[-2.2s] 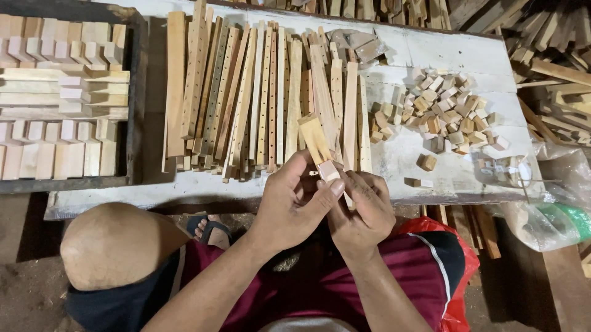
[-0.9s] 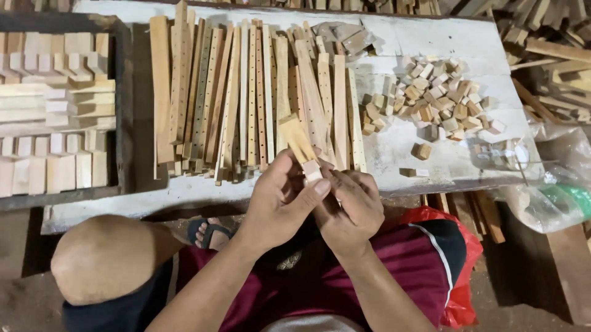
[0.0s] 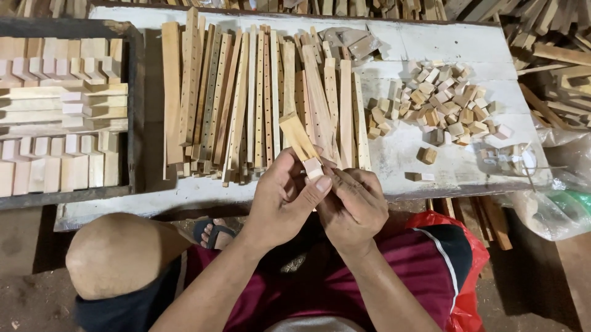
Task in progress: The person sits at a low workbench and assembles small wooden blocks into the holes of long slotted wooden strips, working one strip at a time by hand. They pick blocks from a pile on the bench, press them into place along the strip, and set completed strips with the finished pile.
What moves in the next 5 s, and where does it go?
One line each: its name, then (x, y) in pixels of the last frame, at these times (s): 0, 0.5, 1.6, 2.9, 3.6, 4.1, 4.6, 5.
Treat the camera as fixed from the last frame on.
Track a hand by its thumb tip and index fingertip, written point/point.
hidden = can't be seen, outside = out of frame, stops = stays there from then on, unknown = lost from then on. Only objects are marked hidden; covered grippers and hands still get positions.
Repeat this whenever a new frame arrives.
yellowish wooden strip: (307, 159) (305, 159) (345, 231) (377, 203) (384, 210) (388, 218) stops
pinkish wooden block: (313, 168) (310, 166) hidden (404, 253) (411, 260) (406, 268) hidden hidden
cream wooden block: (426, 177) (426, 177) (426, 177) (426, 177) (421, 193) (389, 209) (380, 206) (380, 204)
left hand: (329, 175)/(324, 146) (323, 172)/(315, 154) (313, 181)/(317, 136) (371, 184)/(368, 172) (386, 203)/(382, 177) (385, 221)/(394, 196) (393, 215)/(383, 195) (393, 213)/(384, 195)
right hand: (314, 175)/(321, 171) (311, 177)/(317, 174) (325, 213)/(330, 226) (427, 194)/(441, 171) (411, 202)/(418, 186) (382, 216)/(399, 210) (388, 214)/(391, 214) (390, 209)/(392, 216)

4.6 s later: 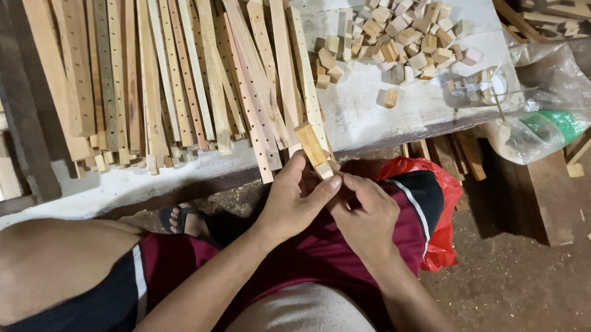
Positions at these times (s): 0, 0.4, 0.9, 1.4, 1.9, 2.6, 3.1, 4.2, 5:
yellowish wooden strip: (331, 182) (331, 181) (329, 179) (329, 177) (326, 183) (324, 183) (328, 193) (323, 188) (47, 159)
pinkish wooden block: hidden hidden hidden hidden hidden hidden (352, 241) (347, 242) (130, 200)
cream wooden block: (324, 171) (323, 169) (322, 167) (321, 166) (317, 172) (315, 172) (320, 177) (318, 171) outside
left hand: (337, 180)/(328, 157) (337, 177)/(329, 157) (331, 174)/(325, 149) (329, 176)/(320, 151) (331, 181)/(324, 158) (328, 180)/(322, 159) (329, 188)/(329, 163) (292, 143)/(307, 150) outside
right hand: (335, 178)/(338, 177) (334, 173)/(338, 180) (326, 171)/(332, 169) (328, 172)/(331, 173) (326, 176)/(331, 181) (317, 184)/(328, 180) (325, 194)/(323, 174) (322, 182)/(323, 173) (81, 198)/(110, 160)

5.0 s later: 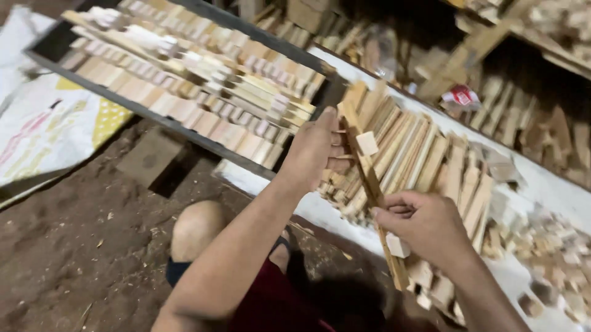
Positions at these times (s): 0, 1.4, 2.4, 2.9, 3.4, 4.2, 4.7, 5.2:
yellowish wooden strip: (372, 192) (204, 34) (128, 25) (129, 25) hidden hidden hidden hidden
pinkish wooden block: (397, 244) (232, 53) hidden hidden hidden hidden hidden hidden
cream wooden block: (367, 143) outside outside (90, 0) hidden hidden hidden hidden
left hand: (336, 106)/(347, 129) (221, 59)/(232, 80) (188, 64)/(202, 74) (187, 62)/(202, 71) (244, 75)/(254, 81) (431, 197)/(424, 196) (467, 237)/(465, 234) (562, 308)/(550, 297)
right hand: (365, 220)/(380, 209) (207, 39)/(217, 47) (134, 31)/(137, 27) (133, 26)/(140, 27) (238, 52)/(250, 59) (463, 224)/(460, 218) (520, 289)/(516, 281) (582, 318)/outside

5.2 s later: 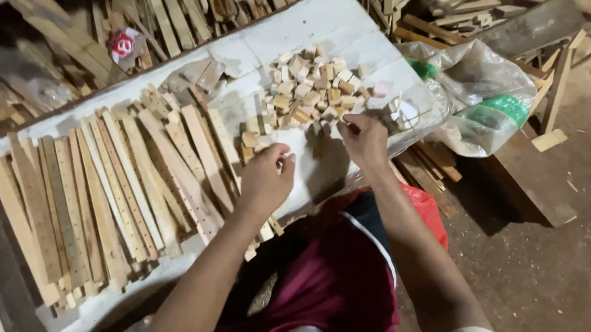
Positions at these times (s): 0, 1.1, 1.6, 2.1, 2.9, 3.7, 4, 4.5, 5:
pale wooden block: hidden (312, 134) (291, 143) (284, 143) (282, 139) (268, 162) (283, 165) (319, 165) (320, 158)
light beige wooden block: hidden hidden hidden hidden (301, 141) (287, 179) hidden hidden hidden
left hand: (295, 159)/(291, 154) (311, 138)/(309, 131) (287, 150)/(282, 140) (277, 147)/(276, 139) (277, 148)/(279, 134) (265, 167)/(265, 151) (277, 171)/(279, 154) (315, 167)/(312, 156) (309, 164)/(310, 151)
right hand: (340, 125)/(343, 116) (324, 125)/(325, 139) (321, 129)/(330, 120) (328, 90)/(328, 84) (307, 136)/(308, 138) (305, 174)/(305, 180) (320, 158)/(316, 157) (409, 135)/(411, 131) (410, 139)/(406, 151)

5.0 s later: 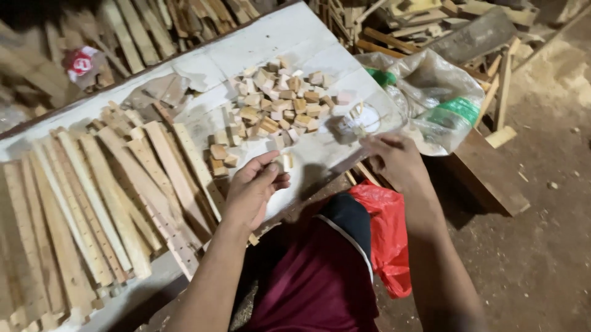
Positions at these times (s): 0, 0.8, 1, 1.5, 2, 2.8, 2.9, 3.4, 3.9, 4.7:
pale wooden block: (285, 161) (273, 169) (274, 169) (277, 170) (307, 174) (292, 189) stops
thin glue stick: (361, 133) (302, 174) (299, 171) (300, 174) (373, 127) (367, 128) (366, 130) (295, 182) (283, 199) (286, 201)
left hand: (276, 168)/(277, 155) (262, 171)/(271, 155) (263, 171)/(274, 155) (267, 172)/(277, 157) (306, 181)/(302, 171) (257, 193)/(248, 184) (253, 189)/(243, 178) (265, 187)/(264, 179) (266, 209)/(265, 177) (262, 209)/(262, 178)
right hand: (369, 139)/(365, 150) (309, 188)/(308, 173) (312, 185)/(311, 172) (308, 188)/(308, 178) (376, 139)/(377, 136) (373, 139)/(374, 137) (378, 137)/(376, 148) (312, 189)/(309, 195) (295, 205)/(295, 195) (297, 213)/(299, 199)

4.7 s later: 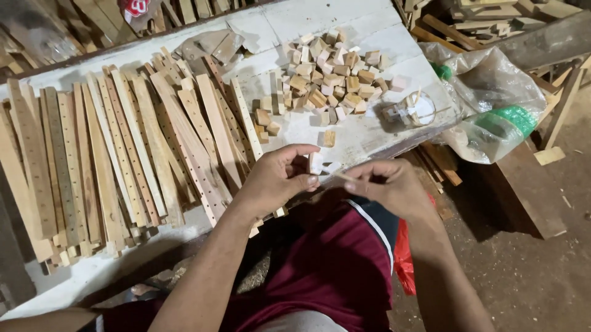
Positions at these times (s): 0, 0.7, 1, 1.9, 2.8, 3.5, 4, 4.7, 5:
light beige wooden block: (315, 163) (361, 141) (355, 141) (254, 148) (236, 168) (217, 200) (186, 211) (182, 215) (186, 211)
thin glue stick: (338, 175) (423, 116) (419, 118) (406, 128) stops
pale pinkish wooden strip: (187, 136) (187, 136) (187, 136) (191, 133) (133, 177) (183, 220) (181, 207) (178, 213) (184, 222)
left hand: (310, 180)/(313, 149) (364, 156)/(359, 143) (365, 153)/(354, 127) (207, 165)/(203, 168) (128, 182)/(125, 158) (186, 233)/(183, 194) (175, 225)/(174, 193) (177, 230)/(179, 204) (177, 223)/(177, 199)
right hand: (341, 190)/(344, 177) (420, 127)/(432, 130) (373, 149)/(354, 161) (267, 151)/(267, 165) (228, 184)/(239, 178) (218, 211)/(235, 202) (206, 215)/(207, 209) (195, 218)/(192, 218) (195, 216)/(196, 215)

